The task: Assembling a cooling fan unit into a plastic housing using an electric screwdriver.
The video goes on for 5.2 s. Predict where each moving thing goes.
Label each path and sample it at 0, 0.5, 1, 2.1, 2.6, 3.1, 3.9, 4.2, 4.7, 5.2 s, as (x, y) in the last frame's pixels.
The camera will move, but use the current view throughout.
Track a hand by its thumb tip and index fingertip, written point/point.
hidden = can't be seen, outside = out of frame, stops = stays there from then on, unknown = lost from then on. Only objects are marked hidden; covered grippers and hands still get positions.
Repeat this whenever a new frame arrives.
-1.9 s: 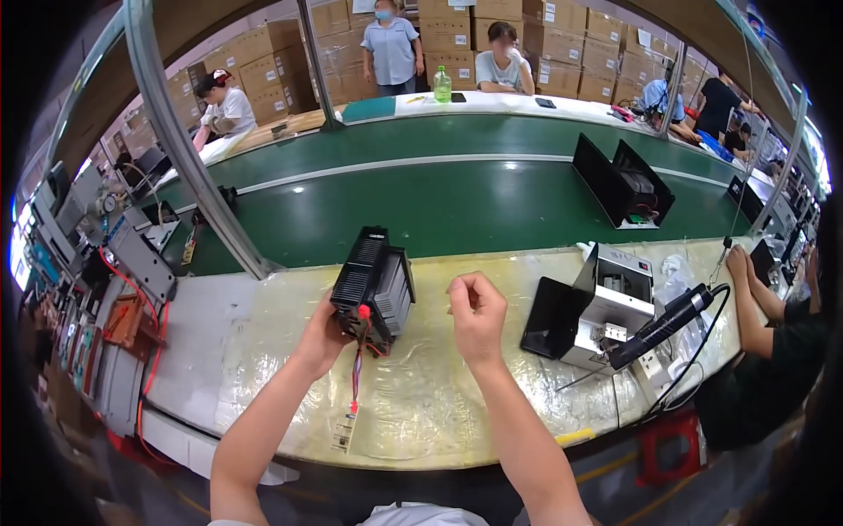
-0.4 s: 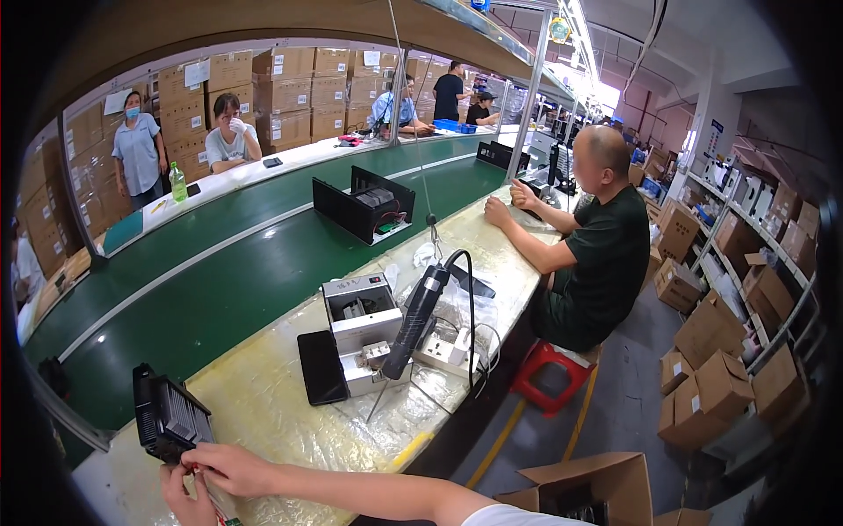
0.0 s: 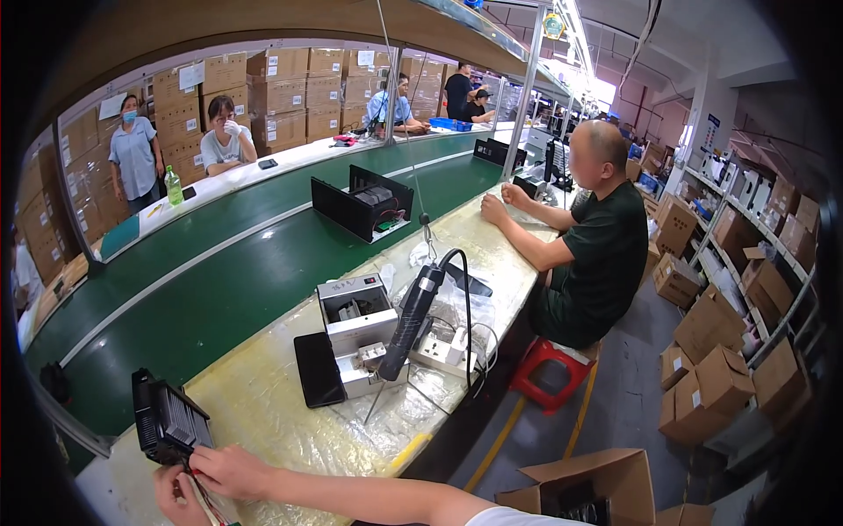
black cooling fan unit with heatsink and wired circuit board: (170, 421) (161, 423) (172, 404) (100, 441) hidden hidden hidden hidden hidden hidden
left hand: (180, 478)/(176, 471) (149, 447)/(127, 421) (170, 402)/(147, 393) (73, 424)/(69, 426) unknown
right hand: (202, 477)/(200, 469) (198, 448)/(201, 439) (233, 436)/(227, 421) (256, 369)/(254, 369) (273, 383)/(271, 383) (288, 388)/(285, 386) (240, 427)/(234, 420) (245, 428)/(238, 419) (202, 419)/(189, 407) (180, 427)/(170, 420)

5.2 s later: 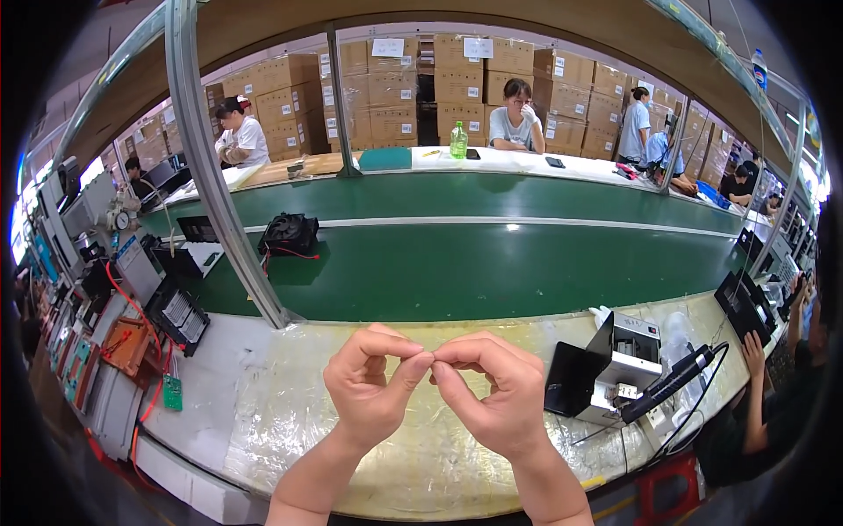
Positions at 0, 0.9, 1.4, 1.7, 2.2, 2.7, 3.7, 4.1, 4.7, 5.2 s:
left hand: (429, 361)/(411, 351) (423, 369)/(406, 361) (426, 364)/(405, 356) (426, 371)/(403, 361) (430, 380)/(409, 374) (417, 368)/(397, 365) (310, 360)/(308, 326) (309, 363)/(312, 347) (293, 364)/(312, 341) (328, 354)/(360, 319)
right hand: (438, 367)/(436, 357) (446, 375)/(450, 369) (428, 375)/(439, 361) (427, 377)/(435, 363) (432, 388)/(442, 378) (443, 377)/(452, 366) (331, 376)/(336, 341) (319, 379)/(331, 380) (319, 385)/(330, 377) (296, 429)/(282, 372)

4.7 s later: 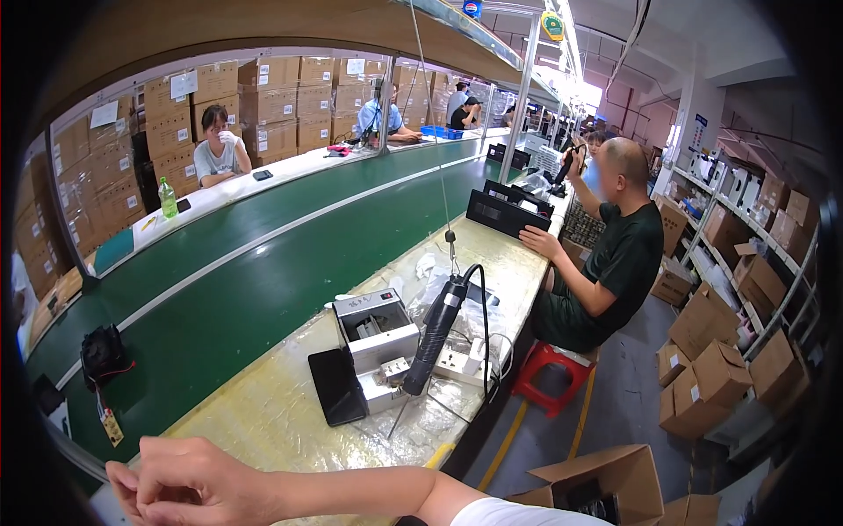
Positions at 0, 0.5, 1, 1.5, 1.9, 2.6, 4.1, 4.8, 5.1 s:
black cooling fan unit with heatsink and wired circuit board: (104, 355) (104, 355) (104, 355) (104, 355) (104, 355) (104, 355) (122, 325) (105, 366) (108, 384)
left hand: (142, 509)/(139, 477) (156, 481)/(157, 430) (183, 500)/(184, 448) (194, 491)/(193, 446) outside/(192, 478) (223, 445)/(240, 409) (101, 320)/(117, 338) (79, 413)/(102, 387) unknown
right hand: (163, 518)/(164, 505) outside/(139, 522) outside/(193, 525) (156, 499)/outside outside/(149, 525) (228, 517)/(209, 459) (263, 507)/(224, 461) (136, 428)/(121, 304) (151, 440)/(105, 314)

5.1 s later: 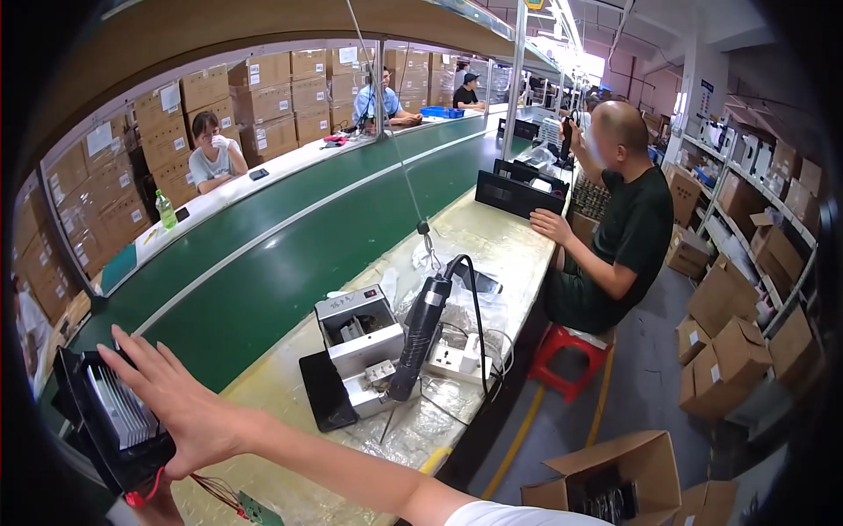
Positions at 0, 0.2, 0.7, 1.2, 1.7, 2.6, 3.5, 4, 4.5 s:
black cooling fan unit with heatsink and wired circuit board: (116, 418) (117, 428) (138, 453) (139, 452) (140, 452) (147, 462) (235, 310) (235, 283) (269, 268)
black and white U-shaped plastic housing: hidden hidden hidden hidden hidden hidden (115, 398) (142, 402) (245, 478)
right hand: (174, 468)/(106, 339) (183, 476)/(106, 354) (209, 495)/(110, 385) (206, 503)/(109, 399) (205, 509)/(113, 406) (216, 514)/(118, 411) (254, 414)/(257, 247) (244, 378)/(271, 209) (255, 406)/(352, 161)

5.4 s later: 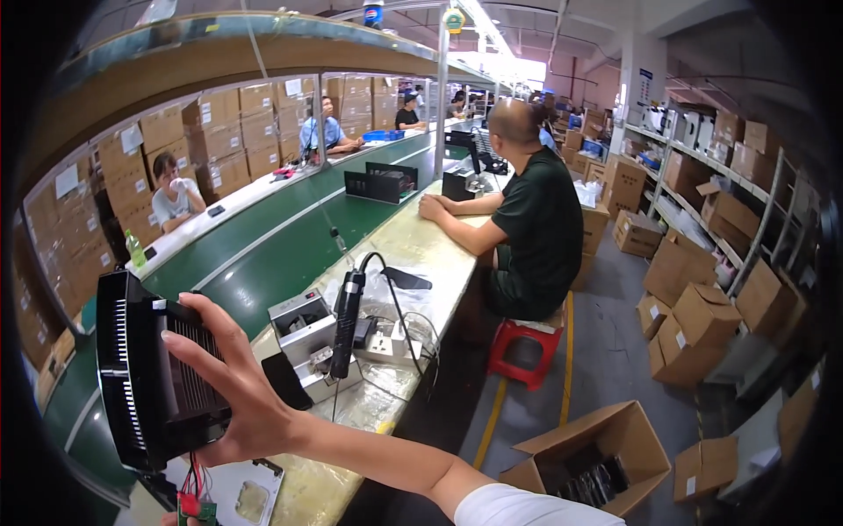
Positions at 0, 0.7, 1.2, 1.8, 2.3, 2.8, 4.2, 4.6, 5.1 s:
black cooling fan unit with heatsink and wired circuit board: (161, 375) (143, 348) (143, 424) (232, 455) (223, 465) (217, 458) stops
black electric screwdriver: (346, 323) (346, 323) (346, 323) (346, 323) (346, 323) (427, 260) (394, 220) (441, 316) (262, 407)
left hand: (187, 516)/(170, 517) (187, 485)/(162, 477) (343, 503)/(299, 498) (350, 481)/(329, 470) (368, 502)/(343, 494) (375, 510)/(351, 500) outside/(338, 524) (369, 500)/(348, 489) (374, 490)/(349, 477)
right hand: (194, 445)/(168, 331) (169, 411)/(148, 309) (232, 440)/(116, 413) (253, 472)/(221, 479) (277, 484)/(216, 483) (436, 246)/(434, 240) (375, 236)/(367, 201) (375, 327)/(334, 191) (256, 431)/(254, 339)

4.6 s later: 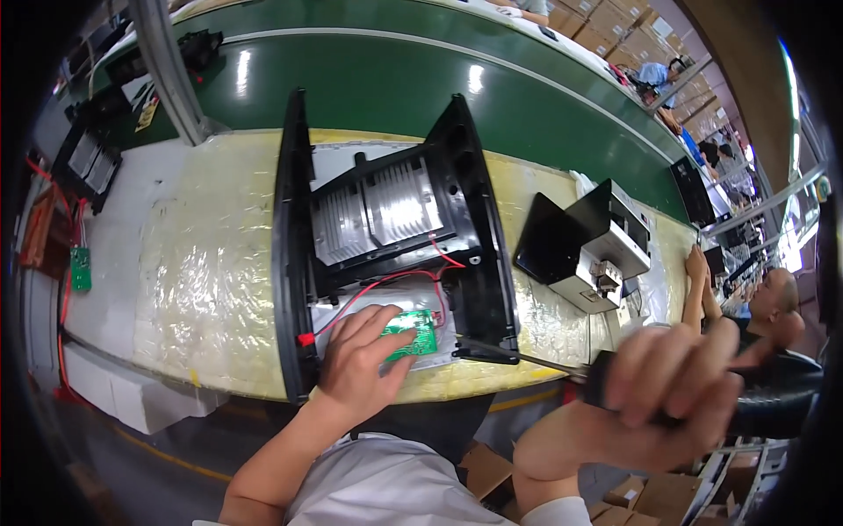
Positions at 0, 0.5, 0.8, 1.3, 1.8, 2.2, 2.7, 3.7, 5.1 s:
black electric screwdriver: (705, 392) (591, 298) (581, 282) (629, 299) (709, 271) (714, 288) (706, 255) (557, 347) (521, 241)
left hand: (407, 360)/(410, 336) (421, 359)/(426, 332) (417, 361)/(422, 336) (397, 359)/(405, 337) (378, 355)/(385, 331) (349, 361)/(351, 344) (352, 360)/(354, 350) (386, 364)/(397, 347) (364, 364)/(375, 347)
right hand: (736, 385)/(783, 285) (502, 264)/(585, 203) (484, 259)/(559, 207) (478, 269)/(527, 240) (679, 245)/(713, 229) (692, 264)/(724, 246) (677, 237)/(704, 211) (497, 288)/(538, 235) (377, 269)/(433, 194)

